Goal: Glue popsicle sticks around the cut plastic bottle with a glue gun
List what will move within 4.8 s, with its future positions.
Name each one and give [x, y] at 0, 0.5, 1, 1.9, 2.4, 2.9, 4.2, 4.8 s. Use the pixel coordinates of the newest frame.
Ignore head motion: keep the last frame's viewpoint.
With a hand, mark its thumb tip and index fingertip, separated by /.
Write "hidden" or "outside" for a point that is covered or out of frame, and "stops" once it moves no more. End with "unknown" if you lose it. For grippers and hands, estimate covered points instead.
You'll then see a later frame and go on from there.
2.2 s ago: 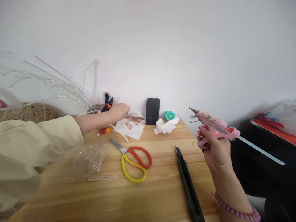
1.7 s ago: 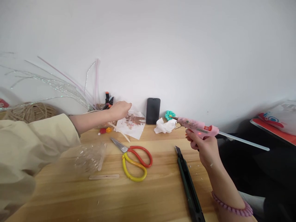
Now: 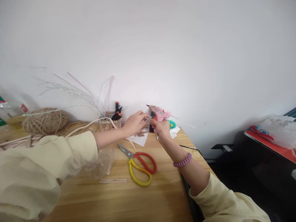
pink hot glue gun: [159, 114] [166, 115] [169, 114] [175, 112] [221, 122] [198, 134] [199, 154] [233, 155]
crumpled white tissue: [174, 131] [174, 131] [174, 131] [174, 131] [174, 131] [174, 131] [145, 124] [143, 118]
small clear plastic piece: [148, 120] [153, 117] [154, 117] [158, 117] [203, 123] [184, 144] stops
left hand: [146, 121]/[149, 118] [139, 121]/[141, 121] [142, 125]/[148, 118] [129, 130]/[130, 132] [128, 133]/[129, 132] [140, 133]/[140, 134] [135, 122]/[139, 124] [135, 119]/[139, 115]

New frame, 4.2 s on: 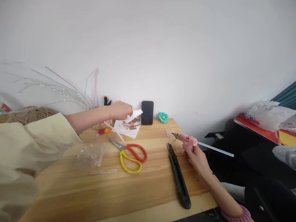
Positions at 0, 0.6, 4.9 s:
pink hot glue gun: [187, 141] [216, 139] hidden
cut clear plastic bottle: [90, 155] [90, 155] [106, 174]
crumpled white tissue: [134, 115] [132, 109] [114, 125]
left hand: [125, 115]/[129, 117] [125, 112]/[129, 108] [75, 200]/[97, 160]
right hand: [183, 145]/[185, 147] [208, 139]/[206, 145] unknown

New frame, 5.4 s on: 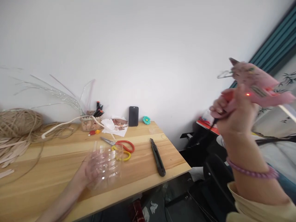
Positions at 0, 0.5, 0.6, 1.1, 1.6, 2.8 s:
pink hot glue gun: [253, 85] [144, 112] [139, 116] [131, 128] [130, 131] [131, 129]
cut clear plastic bottle: [103, 147] [105, 137] [105, 132] [99, 130] [100, 132] [82, 139]
right hand: [235, 82]/[225, 96] [140, 113]/[138, 117] [134, 118]/[132, 121] [125, 130]/[126, 135] [122, 134]/[123, 138] [124, 131]/[126, 137]

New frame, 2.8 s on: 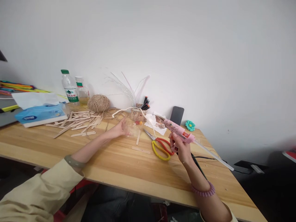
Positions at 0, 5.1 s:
wooden popsicle stick: [141, 150] [136, 125]
left hand: [132, 133]/[130, 118] [137, 124]/[137, 126]

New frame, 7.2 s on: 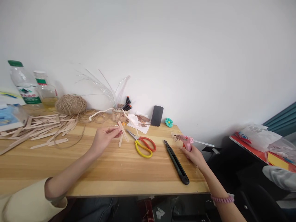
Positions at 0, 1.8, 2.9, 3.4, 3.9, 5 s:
wooden popsicle stick: [123, 131] [126, 148] [112, 135] stops
left hand: [122, 129]/[122, 130] [117, 140]/[122, 145] [110, 131]/[116, 128] [112, 131]/[116, 130] [112, 131]/[114, 130] [112, 134]/[111, 136]
right hand: [180, 147]/[184, 149] [130, 133]/[131, 134] [111, 130]/[111, 131] stops

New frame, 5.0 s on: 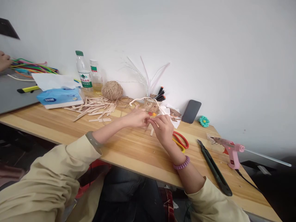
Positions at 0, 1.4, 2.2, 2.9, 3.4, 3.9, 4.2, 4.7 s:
cut clear plastic bottle: [146, 123] [147, 123] [158, 115] [160, 123] [161, 124] [155, 124] [155, 124] [152, 118]
wooden popsicle stick: [148, 125] [148, 124] [170, 132] [168, 141] [169, 142] [162, 144] [162, 144] [158, 134]
left hand: [147, 123]/[146, 125] [150, 125]/[147, 124] [158, 143]/[137, 95] [154, 145]/[146, 99] [154, 146]/[146, 102] [150, 145]/[143, 101] [150, 146]/[142, 100] [144, 144]/[135, 101]
right hand: [150, 119]/[149, 120] [148, 123]/[151, 125] [173, 133]/[171, 125] [166, 143]/[169, 142] [166, 145]/[169, 143] [176, 143]/[178, 142] [176, 144]/[177, 143] [168, 132]/[170, 134]

